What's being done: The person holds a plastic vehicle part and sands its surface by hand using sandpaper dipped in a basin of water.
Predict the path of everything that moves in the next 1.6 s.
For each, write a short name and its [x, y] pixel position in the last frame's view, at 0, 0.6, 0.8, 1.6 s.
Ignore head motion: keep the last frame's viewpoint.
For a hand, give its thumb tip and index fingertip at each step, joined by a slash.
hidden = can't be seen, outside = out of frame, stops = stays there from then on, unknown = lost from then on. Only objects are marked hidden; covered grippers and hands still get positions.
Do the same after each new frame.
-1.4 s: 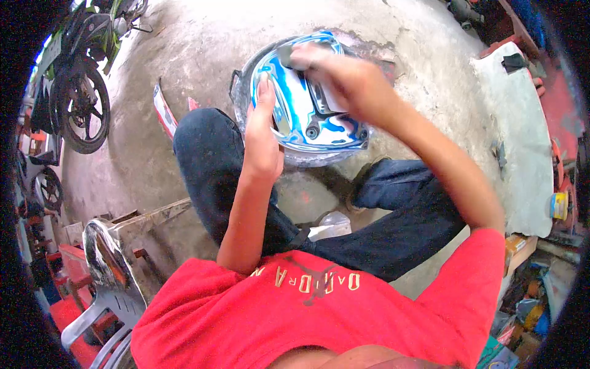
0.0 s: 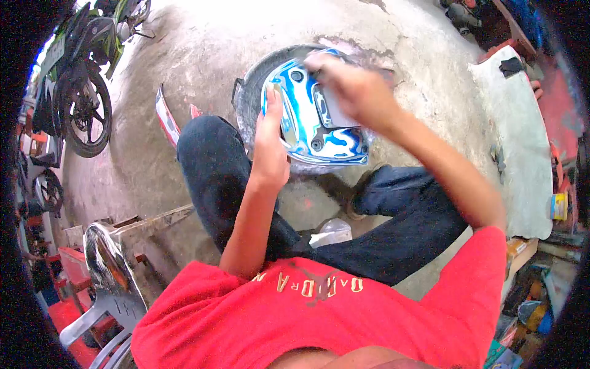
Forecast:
small dark sandpaper piece: [313, 65] [333, 56] [295, 67] [293, 69]
right hand: [326, 85]/[311, 64] [336, 72]/[331, 61] [321, 89]/[305, 68] [313, 94]/[301, 76]

